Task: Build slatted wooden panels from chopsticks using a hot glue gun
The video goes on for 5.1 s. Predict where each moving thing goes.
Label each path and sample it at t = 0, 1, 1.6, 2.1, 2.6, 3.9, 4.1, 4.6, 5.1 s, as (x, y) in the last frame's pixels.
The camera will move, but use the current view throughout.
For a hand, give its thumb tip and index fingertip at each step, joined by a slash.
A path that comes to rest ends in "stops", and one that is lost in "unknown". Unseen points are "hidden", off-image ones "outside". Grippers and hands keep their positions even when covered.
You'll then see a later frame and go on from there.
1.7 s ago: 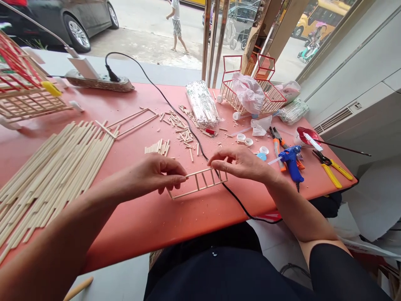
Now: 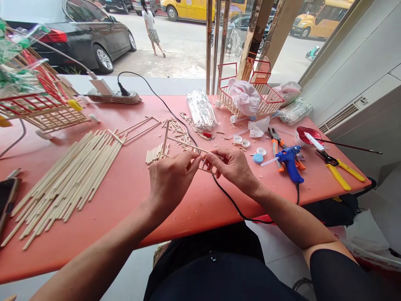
blue hot glue gun: (290, 161) (290, 161) (290, 161) (290, 157) (323, 144) (219, 144) stops
left hand: (196, 156)/(194, 161) (163, 135)/(159, 125) (173, 155)/(167, 160) (177, 154)/(170, 159) (175, 153)/(170, 160) (174, 154)/(171, 161) (174, 154)/(170, 161) stops
right hand: (202, 154)/(202, 164) (207, 155)/(208, 163) (260, 133)/(261, 124) (286, 165)/(294, 158) (297, 153)/(289, 152) (218, 152)/(228, 166) (218, 152)/(230, 167) stops

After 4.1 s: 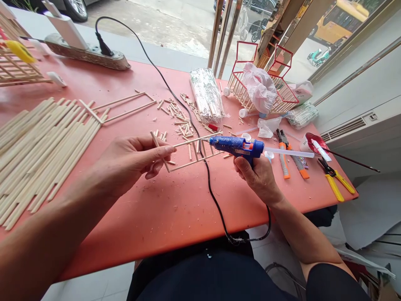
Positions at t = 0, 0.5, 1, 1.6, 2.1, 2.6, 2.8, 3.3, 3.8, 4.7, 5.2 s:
ladder-shaped chopstick panel: (192, 151) (192, 151) (192, 151) (190, 144) (190, 140) (189, 139) (189, 140) (192, 147) (193, 149) (199, 149) (198, 148)
blue hot glue gun: (241, 148) (241, 147) (242, 147) (244, 148) (239, 151) (240, 150) (241, 150) (246, 148) (253, 144) (269, 156) (268, 156)
left hand: (176, 148)/(170, 156) (175, 148)/(169, 155) (177, 148)/(169, 153) (173, 145)/(165, 150) (169, 140)/(161, 145) (169, 140)/(162, 145) (169, 140)/(163, 145) (176, 146)/(169, 152) (177, 147)/(169, 156) (156, 170)/(193, 164) (154, 173)/(192, 163)
right hand: (235, 156)/(240, 171) (236, 155)/(241, 171) (237, 154)/(242, 171) (238, 155)/(239, 170) (235, 159)/(240, 175) (235, 158)/(241, 174) (236, 158)/(243, 173) (239, 157)/(242, 171) (249, 152)/(247, 169) (272, 164)/(268, 185) (269, 166)/(266, 183)

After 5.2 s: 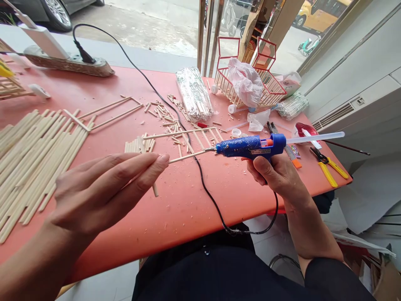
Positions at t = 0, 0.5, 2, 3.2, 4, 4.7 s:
ladder-shaped chopstick panel: (182, 145) (183, 145) (183, 144) (182, 144) (182, 142) (190, 151)
blue hot glue gun: (253, 147) (258, 144) (259, 146) (265, 145) (274, 140) (260, 135)
left hand: (142, 173)/(173, 159) (144, 171)/(173, 161) (141, 175)/(171, 160) (138, 183)/(172, 163) (138, 177)/(171, 159) (142, 188)/(178, 175)
right hand: (254, 157)/(256, 175) (256, 154)/(257, 174) (259, 155)/(259, 174) (264, 154)/(263, 172) (275, 148)/(265, 169) (260, 141)/(257, 163)

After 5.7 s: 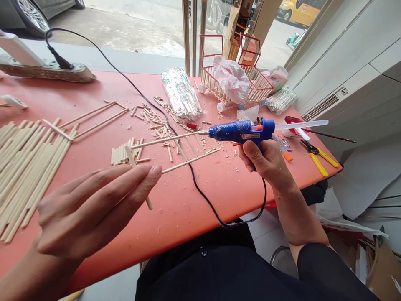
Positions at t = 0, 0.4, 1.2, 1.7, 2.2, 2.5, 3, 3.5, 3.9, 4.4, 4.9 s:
ladder-shaped chopstick panel: (175, 152) (175, 152) (179, 154) (172, 147) (166, 143) (164, 142) (164, 144) (164, 142) (169, 149) stops
blue hot glue gun: (244, 133) (239, 133) (236, 134) (255, 128) (258, 139) (257, 139) (262, 138) (268, 136) (248, 148) (237, 152) (237, 152)
left hand: (128, 196)/(167, 175) (133, 191)/(163, 174) (135, 186)/(166, 175) (135, 177)/(159, 167) (124, 175)/(154, 164) (124, 175)/(150, 166) (123, 183)/(142, 169) (119, 175)/(148, 164) (137, 174)/(160, 169) stops
right hand: (244, 140)/(249, 164) (238, 140)/(243, 161) (234, 143)/(245, 167) (256, 136)/(250, 160) (260, 146)/(259, 169) (260, 147)/(261, 172) (262, 146)/(264, 170) (269, 144)/(269, 168) (252, 159)/(256, 180) (237, 162)/(241, 179) (236, 162)/(248, 181)

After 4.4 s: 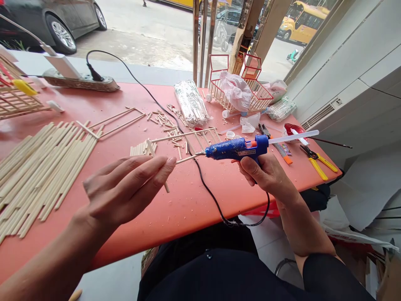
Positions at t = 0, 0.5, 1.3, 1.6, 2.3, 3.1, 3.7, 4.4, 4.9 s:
ladder-shaped chopstick panel: (185, 146) (184, 146) (195, 154) (195, 154) (195, 154) (187, 144) (181, 140) stops
blue hot glue gun: (239, 150) (239, 149) (238, 142) (235, 141) (235, 141) (247, 139) (223, 149) (219, 151) (220, 151)
left hand: (157, 167)/(178, 160) (156, 169)/(177, 158) (170, 174)/(187, 171) (171, 176)/(189, 176) (171, 173)/(186, 173) (164, 158)/(173, 158) (165, 146)/(159, 148) stops
right hand: (240, 157)/(243, 175) (239, 156)/(249, 177) (236, 149)/(246, 171) (232, 148)/(244, 169) (231, 149)/(245, 168) (244, 147)/(239, 166) (219, 157)/(223, 169) (215, 158)/(225, 171) (215, 158)/(221, 169)

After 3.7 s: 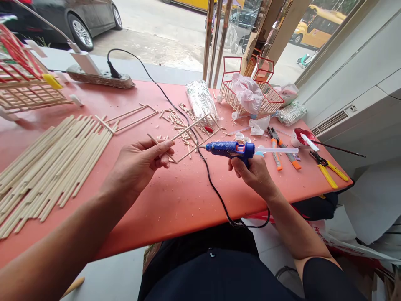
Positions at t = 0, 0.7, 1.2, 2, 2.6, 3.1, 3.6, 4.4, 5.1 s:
ladder-shaped chopstick panel: (193, 139) (192, 142) (192, 141) (193, 142) (198, 152) (198, 152) (199, 153) (194, 148) (196, 150)
blue hot glue gun: (234, 150) (230, 152) (230, 152) (229, 153) (234, 149) (232, 150) (231, 150) (238, 149) (293, 150)
left hand: (178, 144)/(171, 146) (178, 145)/(171, 148) (176, 145)/(171, 147) (179, 146)/(173, 148) (187, 158)/(178, 157) (188, 156)/(179, 160) (187, 157)/(179, 160) (181, 152)/(176, 152) (181, 154)/(174, 152)
right hand: (230, 157)/(232, 171) (225, 158)/(234, 172) (225, 159)/(230, 170) (224, 159)/(234, 171) (229, 156)/(236, 173) (227, 157)/(237, 171) (225, 157)/(236, 172) (232, 157)/(236, 169) (285, 156)/(294, 149)

